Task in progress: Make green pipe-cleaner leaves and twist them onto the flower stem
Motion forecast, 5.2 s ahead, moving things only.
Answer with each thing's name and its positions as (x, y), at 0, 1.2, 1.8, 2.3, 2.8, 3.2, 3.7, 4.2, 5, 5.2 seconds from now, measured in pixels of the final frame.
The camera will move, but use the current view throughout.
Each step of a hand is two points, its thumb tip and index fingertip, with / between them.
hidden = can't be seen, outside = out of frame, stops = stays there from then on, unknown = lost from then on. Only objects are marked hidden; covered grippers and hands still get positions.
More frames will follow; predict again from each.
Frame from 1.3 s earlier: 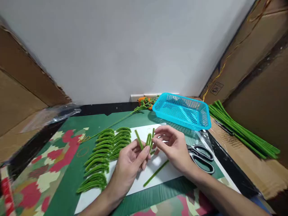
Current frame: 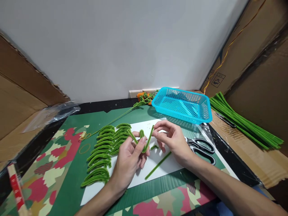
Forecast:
left hand: (147, 137)/(144, 139) (148, 139)/(146, 142) (148, 140)/(148, 145) (148, 140)/(148, 147) (146, 139)/(147, 143) (151, 142)/(149, 147) (150, 140)/(147, 142) (152, 140)/(149, 142) (154, 143)/(151, 148) (154, 142)/(150, 146)
right hand: (152, 133)/(154, 129) (151, 137)/(156, 133) (149, 142)/(148, 142) (148, 141)/(148, 137) (147, 145)/(148, 139) (150, 145)/(150, 142) (149, 142)/(149, 139) (152, 141)/(147, 135) (150, 144)/(148, 143) (151, 143)/(148, 142)

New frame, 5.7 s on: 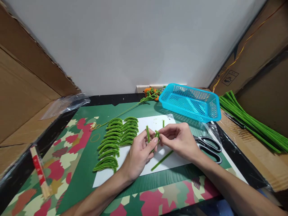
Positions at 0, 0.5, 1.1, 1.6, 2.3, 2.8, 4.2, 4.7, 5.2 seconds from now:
left hand: (160, 136)/(156, 140) (160, 137)/(156, 139) (158, 136)/(156, 139) (160, 138)/(159, 142) (165, 141)/(158, 147) (159, 135)/(157, 141) (158, 136)/(156, 142) (158, 137)/(156, 141) (158, 135)/(155, 139)
right hand: (158, 139)/(155, 136) (158, 138)/(155, 134) (157, 136)/(154, 135) (158, 138)/(155, 139) (163, 137)/(148, 134) (165, 133)/(157, 135) (161, 139)/(161, 145) (159, 139)/(159, 144) (159, 139)/(158, 142)

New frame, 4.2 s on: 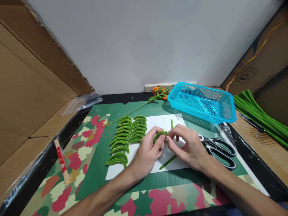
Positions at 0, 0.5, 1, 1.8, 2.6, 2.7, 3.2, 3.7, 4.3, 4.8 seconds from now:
green pipe-cleaner leaf: (160, 135) (160, 136) (159, 134) (160, 135) (159, 139) (160, 139) (163, 139) (161, 136) (158, 136) (155, 139)
left hand: (168, 134)/(165, 140) (167, 135)/(165, 139) (167, 133)/(164, 137) (165, 136)/(162, 141) (170, 141)/(165, 146) (171, 142)/(166, 146) (172, 142)/(168, 147) (170, 136)/(167, 141) (167, 134)/(165, 138) (166, 138)/(166, 140)
right hand: (169, 138)/(170, 143) (168, 137)/(168, 142) (167, 137)/(167, 140) (170, 138)/(164, 136) (173, 135)/(169, 141) (173, 135)/(169, 141) (173, 138)/(170, 144) (173, 134)/(167, 137) (172, 141)/(165, 132) (172, 142)/(159, 134)

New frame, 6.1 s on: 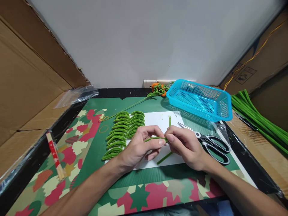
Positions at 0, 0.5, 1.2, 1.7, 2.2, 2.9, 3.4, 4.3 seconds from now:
green pipe-cleaner leaf: (158, 139) (155, 139) (164, 136) (162, 140) (164, 136) (156, 144) (166, 138) (167, 137)
left hand: (167, 141)/(163, 143) (164, 137)/(164, 140) (158, 144)/(167, 143) (168, 132)/(166, 142) (163, 140)/(165, 144) (164, 140)/(166, 146) (168, 135)/(164, 145) (169, 134)/(166, 143)
right hand: (166, 137)/(169, 148) (166, 130)/(169, 142) (165, 129)/(172, 145) (172, 134)/(169, 139) (163, 134)/(171, 144) (166, 133)/(170, 146) (171, 139)/(168, 145) (171, 135)/(170, 142)

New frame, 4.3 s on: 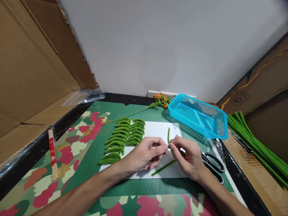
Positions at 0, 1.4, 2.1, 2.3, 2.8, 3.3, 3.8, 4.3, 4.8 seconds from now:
green pipe-cleaner leaf: (166, 148) (166, 148) (168, 143) (167, 144) (168, 142) (167, 140) (168, 142) (181, 132) (166, 140)
left hand: (169, 145)/(165, 154) (169, 147)/(164, 153) (173, 148)/(168, 158) (174, 151)/(171, 159) (173, 151)/(169, 162) (169, 147)/(164, 157) (172, 148)/(165, 156) (168, 144)/(165, 151) (169, 146)/(167, 160)
right hand: (171, 146)/(169, 153) (167, 147)/(167, 158) (174, 135)/(173, 142) (170, 136)/(167, 138) (169, 134)/(167, 130) (164, 144)/(162, 133) (167, 139)/(165, 135) (184, 126)/(179, 126) (165, 143)/(162, 138)

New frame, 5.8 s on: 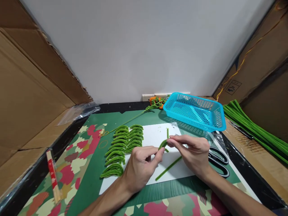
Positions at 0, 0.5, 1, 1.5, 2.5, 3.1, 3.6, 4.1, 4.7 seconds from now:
green pipe-cleaner leaf: (163, 143) (163, 140) (165, 136) (163, 142) (161, 143) (159, 143) (162, 143) (163, 142) (155, 143)
left hand: (164, 150)/(161, 165) (160, 146)/(165, 142) (164, 152)/(162, 149) (159, 146)/(160, 147) (161, 146)/(159, 148) (162, 145)/(161, 141) (162, 146)/(162, 144) (163, 146)/(161, 143) (151, 145)/(153, 142)
right hand: (169, 142)/(168, 140) (169, 140)/(165, 139) (170, 138)/(168, 135) (166, 142)/(163, 141) (165, 144)/(161, 144) (166, 146)/(161, 143) (166, 146)/(162, 143) (164, 143)/(163, 137) (163, 148)/(158, 144)

